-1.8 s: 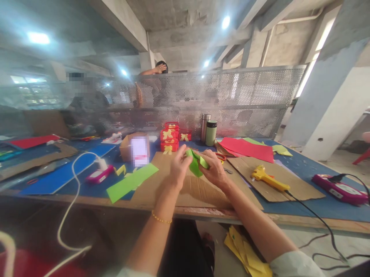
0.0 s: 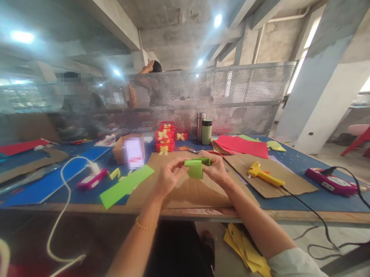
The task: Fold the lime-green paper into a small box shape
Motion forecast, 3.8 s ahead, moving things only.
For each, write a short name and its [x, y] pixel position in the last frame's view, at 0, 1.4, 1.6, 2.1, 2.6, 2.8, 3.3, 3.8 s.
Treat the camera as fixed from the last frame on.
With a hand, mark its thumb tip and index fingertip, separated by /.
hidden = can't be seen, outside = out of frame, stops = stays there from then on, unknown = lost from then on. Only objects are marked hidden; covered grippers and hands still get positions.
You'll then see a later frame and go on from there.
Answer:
folded lime-green paper: [195, 167] [198, 170] [199, 171] [199, 174] [198, 173] [198, 174] [198, 179] [195, 177]
right hand: [193, 164]/[199, 169] [191, 166]/[197, 171] [191, 167]/[195, 169] [193, 169]/[194, 170] [197, 164]/[201, 169] [196, 165]/[197, 169] [191, 168]/[188, 167] [192, 166]/[189, 158]

